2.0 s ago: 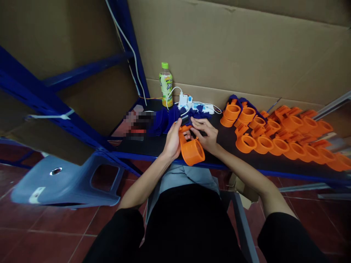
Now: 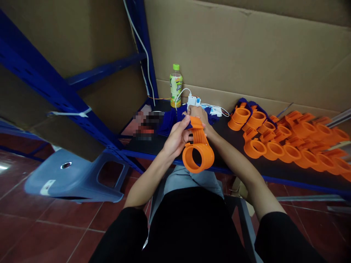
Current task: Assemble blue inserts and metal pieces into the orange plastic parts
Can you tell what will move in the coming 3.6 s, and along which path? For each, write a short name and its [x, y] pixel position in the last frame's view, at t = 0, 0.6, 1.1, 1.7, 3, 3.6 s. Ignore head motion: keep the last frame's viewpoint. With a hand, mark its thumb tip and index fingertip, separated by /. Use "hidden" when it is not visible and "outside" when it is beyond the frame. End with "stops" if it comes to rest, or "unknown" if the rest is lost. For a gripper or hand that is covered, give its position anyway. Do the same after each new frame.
orange plastic dispenser body: [198, 150] [197, 142] [198, 138] [195, 138] [197, 134] [193, 135]
blue plastic cover: hidden [205, 117] [200, 114] [195, 119] [203, 127] [202, 132]
left hand: [189, 113]/[201, 117] [184, 111]/[194, 111] [182, 110]/[192, 108] [183, 111]/[187, 108] [197, 130]/[188, 107] [198, 140]/[192, 108]
right hand: [180, 112]/[186, 116] [202, 119]/[197, 113] [204, 122]/[200, 111] [201, 128]/[197, 118] [203, 127]/[202, 120] [202, 128]/[201, 123]

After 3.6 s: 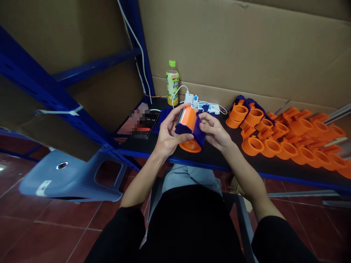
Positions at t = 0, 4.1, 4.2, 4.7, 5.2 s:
orange plastic dispenser body: [190, 133] hidden [273, 118] stops
orange plastic dispenser body: hidden [247, 100] [215, 125] [192, 133] [187, 131]
blue plastic cover: [199, 130] hidden [270, 106] stops
left hand: [194, 139]/[188, 106] [204, 130]/[207, 123] [205, 130]/[207, 121] [194, 118]/[192, 119] [187, 111]/[186, 117]
right hand: [198, 125]/[198, 120] [262, 106]/[258, 108] [232, 124]/[230, 127] [201, 148]/[201, 147] [200, 147]/[200, 147]

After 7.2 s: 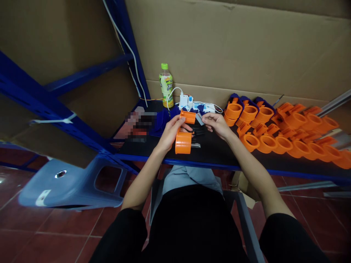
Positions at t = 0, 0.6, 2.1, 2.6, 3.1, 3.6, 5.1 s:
orange plastic dispenser body: [184, 135] [185, 138] [178, 132] [179, 133] [179, 133] [189, 140] [178, 132]
small black insert strip: hidden hidden hidden [197, 130] [201, 118] [195, 120] [174, 108]
left hand: [187, 118]/[187, 120] [189, 120]/[188, 115] [178, 113]/[176, 116] [178, 114]/[178, 116] [179, 115]/[177, 116] [195, 125]/[191, 122] [171, 111]/[178, 120]
right hand: [201, 121]/[202, 120] [203, 119]/[204, 119] [195, 131]/[196, 127] [194, 132]/[196, 129] [201, 122]/[202, 119] [198, 123]/[201, 123] [214, 110]/[211, 109]

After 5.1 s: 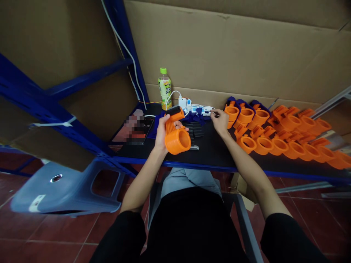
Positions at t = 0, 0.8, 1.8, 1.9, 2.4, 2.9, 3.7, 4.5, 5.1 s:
orange plastic dispenser body: [177, 134] [184, 139] [187, 141] [189, 142] [187, 143] [185, 144] [184, 144] [185, 145] [183, 151]
small black insert strip: [173, 111] [178, 117] [181, 117] [181, 117] [182, 118] [182, 118] [179, 118] [181, 119] hidden
small blue end cap: [213, 113] [188, 116] [189, 117] [189, 116] [190, 117] [189, 119] [189, 119] [190, 119] [189, 124]
left hand: [170, 114]/[177, 123] [179, 117]/[179, 118] [178, 116]/[191, 120] [179, 117]/[190, 120] [180, 117]/[192, 123] [178, 117]/[189, 125] [186, 122]/[185, 124] [181, 119]/[188, 126] [182, 117]/[193, 127]
right hand: [212, 113]/[210, 112] [187, 118]/[189, 116] [193, 123]/[188, 117] [193, 124]/[188, 118] [194, 126]/[189, 118] [194, 126]/[188, 120] [194, 127]/[187, 120] [192, 128]/[189, 121] [192, 130]/[192, 124]

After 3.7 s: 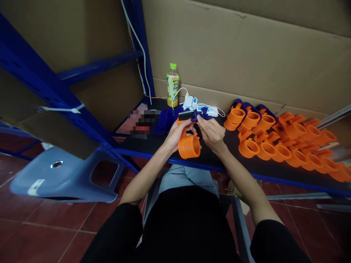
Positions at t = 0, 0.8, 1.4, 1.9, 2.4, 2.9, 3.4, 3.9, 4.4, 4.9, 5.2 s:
orange plastic dispenser body: [189, 142] [190, 143] [187, 148] [186, 149] [185, 150] [186, 149] [168, 140] [171, 135] [180, 132] stops
blue plastic cover: hidden hidden hidden hidden hidden hidden hidden hidden [186, 101] [183, 113] [182, 112]
small blue end cap: [195, 117] [196, 118] [195, 122] [196, 120] [184, 117] [171, 114] [156, 111] [158, 110] [170, 113] [173, 114] [170, 113]
left hand: [193, 120]/[191, 122] [188, 116]/[194, 124] [189, 115]/[199, 125] unknown
right hand: [199, 126]/[193, 118] [198, 126]/[196, 119] [198, 128]/[198, 123] [199, 128]/[197, 123] [211, 126]/[204, 121] [208, 124]/[202, 120] [192, 111]/[193, 101] [180, 116]/[181, 102] [192, 101]/[193, 87] [185, 123]/[185, 116] [186, 123]/[186, 117]

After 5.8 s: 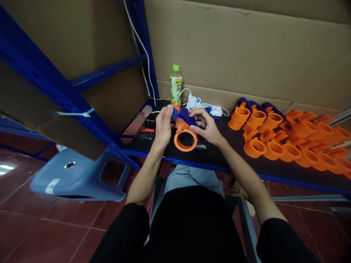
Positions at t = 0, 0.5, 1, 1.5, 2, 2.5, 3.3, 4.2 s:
orange plastic dispenser body: [185, 134] [188, 139] [189, 140] [190, 139] [190, 139] [190, 139] [192, 129] [190, 124]
blue plastic cover: [187, 116] [196, 128] [197, 129] [198, 131] [199, 130] [199, 130] [202, 127] [192, 115]
small blue end cap: [174, 115] [181, 118] [180, 119] [180, 119] [181, 119] [180, 119] [184, 129] [173, 117]
left hand: [169, 106]/[176, 113] [177, 108]/[186, 118] [173, 110]/[187, 119] [171, 111]/[187, 115] [173, 110]/[189, 118] [173, 111]/[189, 116] [197, 140]/[187, 111] [185, 115]/[175, 107]
right hand: [189, 127]/[190, 118] [192, 119]/[200, 120] [193, 117]/[202, 120] [194, 118]/[204, 121] [193, 116]/[203, 121] [194, 116]/[203, 121] [197, 118]/[198, 118] [191, 134]/[192, 111]

